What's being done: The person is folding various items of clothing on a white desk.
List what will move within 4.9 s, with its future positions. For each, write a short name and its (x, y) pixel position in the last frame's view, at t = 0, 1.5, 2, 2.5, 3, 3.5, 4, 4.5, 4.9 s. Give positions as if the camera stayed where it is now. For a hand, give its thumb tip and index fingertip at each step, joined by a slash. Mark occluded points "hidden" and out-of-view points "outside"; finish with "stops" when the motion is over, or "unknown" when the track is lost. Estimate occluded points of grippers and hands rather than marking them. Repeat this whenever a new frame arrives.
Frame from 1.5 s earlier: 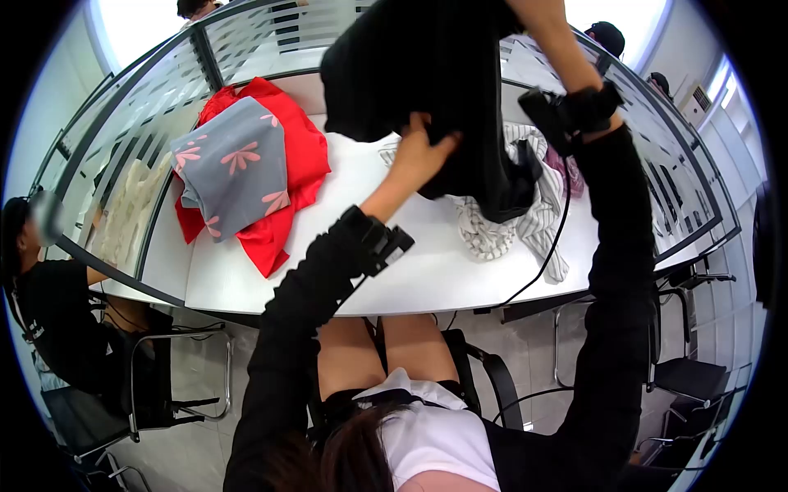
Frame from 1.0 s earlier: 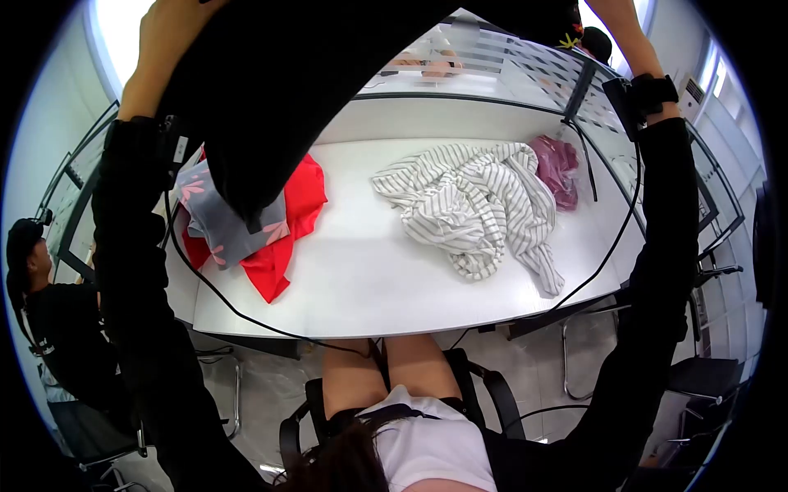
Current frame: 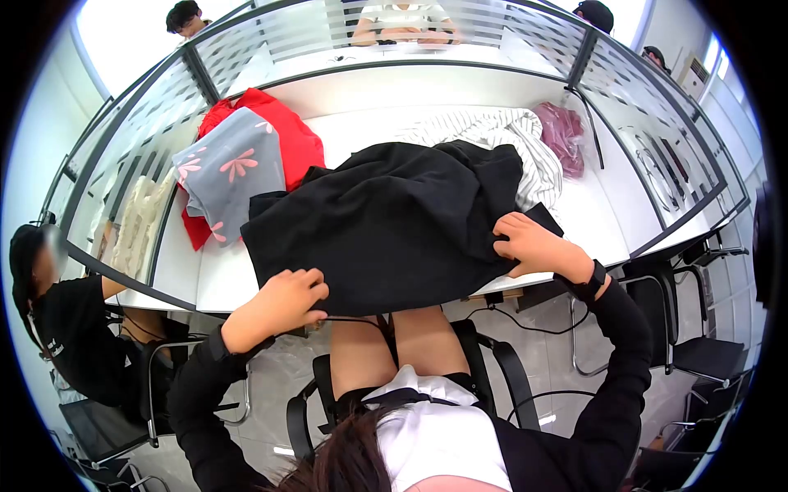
black T-shirt with colorful print: (392, 228) (419, 239) (353, 258) (319, 226) (316, 228) (298, 215) (336, 191) (406, 152) (408, 191)
white striped shirt: (511, 148) (511, 148) (479, 167) (506, 163) (542, 179) stops
left hand: (322, 317)/(321, 298) (500, 205)/(487, 195) (327, 187)/(322, 183) (204, 167)/(202, 166) (230, 149)/(244, 137) (170, 152)/(176, 131) unknown
right hand: (513, 270)/(509, 253) (548, 240)/(539, 234) (407, 206)/(391, 159) (536, 171)/(539, 167) (435, 178)/(432, 157) (398, 124)/(388, 114) unknown

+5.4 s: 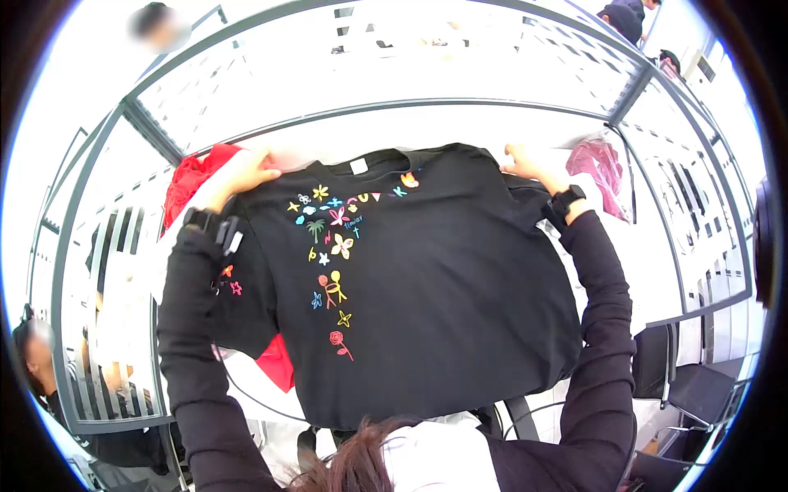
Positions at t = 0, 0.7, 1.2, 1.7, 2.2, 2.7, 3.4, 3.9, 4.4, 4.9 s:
left hand: (275, 175)/(267, 164) (231, 217)/(234, 198) (201, 203)/(207, 196) (199, 204)/(205, 195) (205, 205)/(210, 195) (200, 291)/(191, 284) (321, 262)/(310, 259) (365, 251)/(353, 232) (284, 200)/(276, 198) (287, 200)/(268, 182)
right hand: (503, 167)/(511, 154) (527, 190)/(536, 177) (545, 153)/(551, 152) (508, 146)/(506, 137) (483, 186)/(472, 181) (485, 214)/(475, 214) (483, 216)/(476, 218) (482, 215)/(474, 218) (481, 217)/(474, 218) (459, 164)/(453, 139)

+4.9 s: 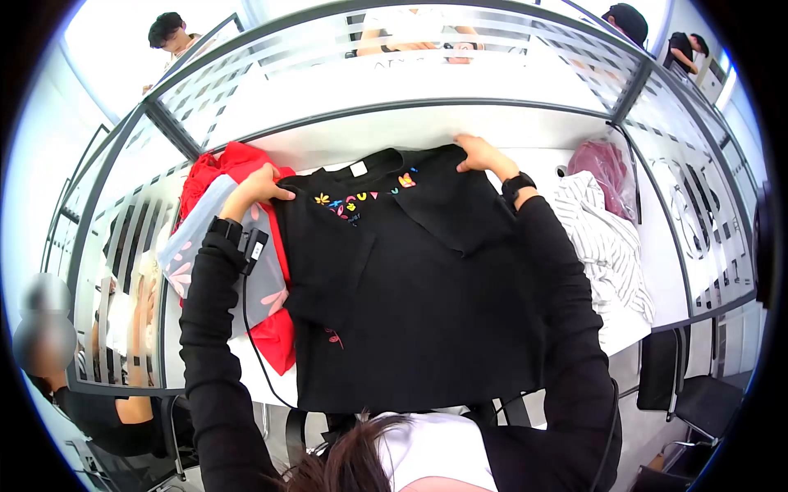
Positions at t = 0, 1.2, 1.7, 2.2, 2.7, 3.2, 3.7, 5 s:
black T-shirt with colorful print: (409, 280) (419, 260) (425, 299) (420, 307) (421, 294) (405, 304) (400, 313) (390, 315)
left hand: (291, 195)/(276, 179) (256, 138)/(251, 121) (322, 374)/(326, 364) (297, 267)/(283, 244) (291, 223)/(282, 223) (400, 215)/(387, 216) (386, 234)/(398, 207) (318, 398)/(324, 385)
right hand: (458, 164)/(453, 141) (541, 77)/(532, 62) (548, 338)/(547, 324) (540, 233)/(552, 220) (532, 212)/(533, 201) (412, 229)/(415, 213) (403, 239)/(423, 206) (488, 380)/(455, 376)

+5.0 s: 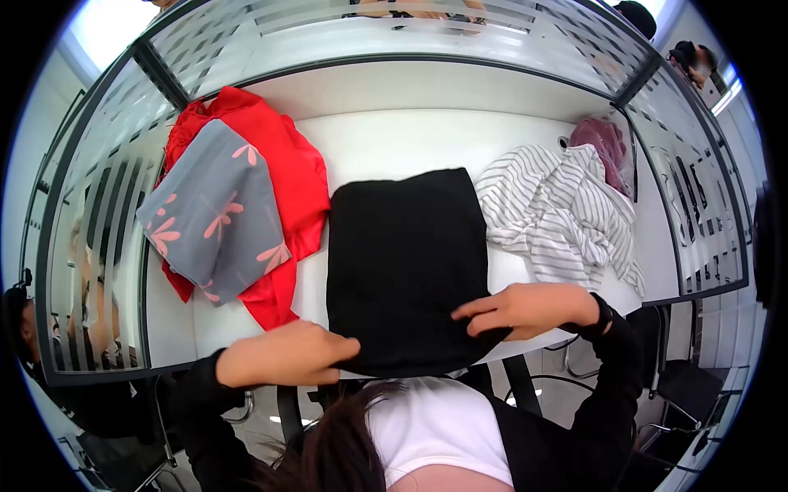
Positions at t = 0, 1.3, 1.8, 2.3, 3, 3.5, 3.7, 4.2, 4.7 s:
black T-shirt with colorful print: (409, 271) (410, 204) (359, 196) stops
beige furry scarf: hidden hidden hidden hidden (448, 252) (448, 252) (448, 252) (447, 263) (442, 269)
left hand: (331, 367)/(338, 352) (387, 214)/(399, 192) (382, 219)/(396, 200) (373, 217)/(388, 203) (368, 217)/(379, 203) (372, 224)/(373, 194) (376, 218)/(366, 176) (379, 219)/(378, 207) (385, 229)/(376, 208)
right hand: (510, 340)/(478, 335) (437, 162)/(435, 153) (426, 213)/(417, 196) (436, 205)/(423, 193) (447, 191)/(436, 186) (444, 193)/(439, 170) (453, 185)/(443, 163) (444, 217)/(446, 207) (445, 226)/(429, 194)

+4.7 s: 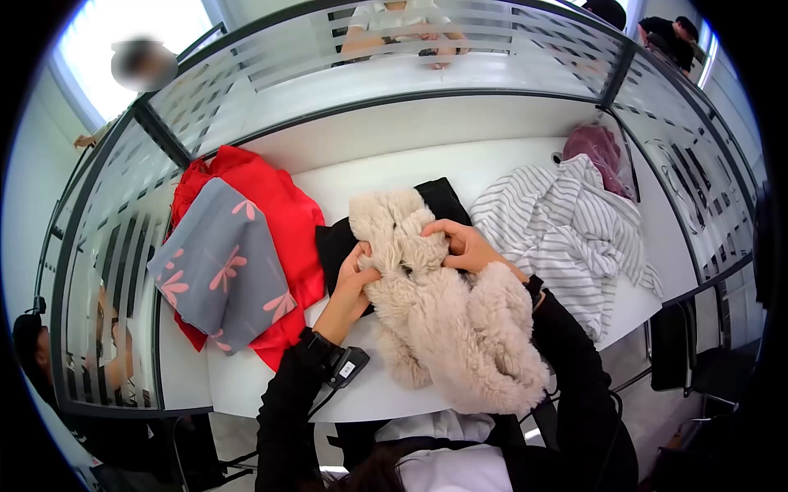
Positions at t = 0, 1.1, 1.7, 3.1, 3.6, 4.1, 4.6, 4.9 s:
black T-shirt with colorful print: (342, 246) (342, 246) (342, 246) (383, 250) (294, 303) hidden hidden hidden
beige furry scarf: (443, 307) (446, 304) (441, 308) (490, 285) (485, 282) stops
left hand: (382, 273)/(371, 254) (380, 272)/(377, 240) (400, 281)/(380, 240) (349, 259)/(361, 255) (264, 352)/(253, 324) unknown
right hand: (441, 264)/(420, 234) (446, 243)/(441, 225) (429, 258)/(424, 211) (487, 198)/(482, 192) (485, 201)/(481, 197) (483, 203)/(477, 195) (475, 200)/(470, 193) (472, 200)/(469, 193)

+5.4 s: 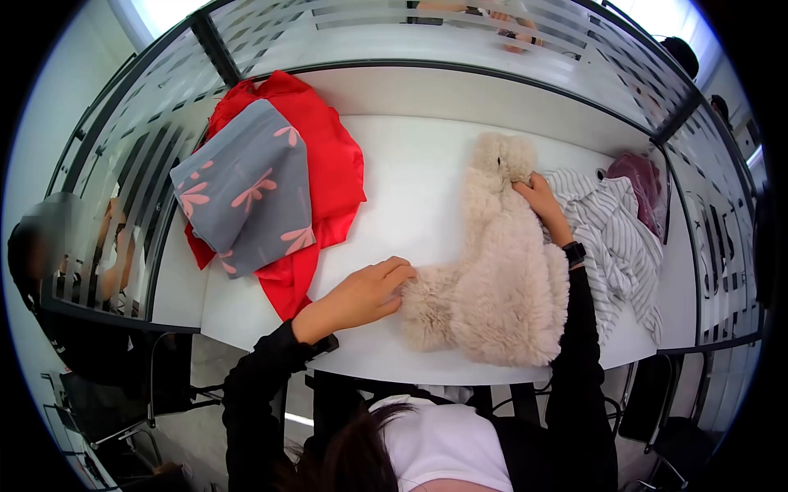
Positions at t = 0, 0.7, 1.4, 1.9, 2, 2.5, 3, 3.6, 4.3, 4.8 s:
beige furry scarf: (502, 264) (503, 260) (500, 258) (465, 220) (464, 211) (460, 203) (466, 210) (426, 205) (393, 240) (402, 209)
left hand: (396, 300)/(412, 279) (417, 317)/(440, 288) (416, 307)/(423, 287) (381, 224)/(374, 218) (375, 218)/(374, 211) (382, 247)/(375, 182) (392, 239)/(395, 216) (350, 230)/(369, 220) (276, 345)/(295, 327) (258, 288)/(242, 268)
right hand: (514, 184)/(514, 179) (516, 179)/(513, 166) (514, 177)/(510, 165) (529, 159)/(529, 150) (534, 157)/(534, 148) (546, 156)/(549, 150) (535, 156)/(535, 145) (520, 165)/(525, 152) (502, 165)/(528, 146) (511, 62)/(518, 27)

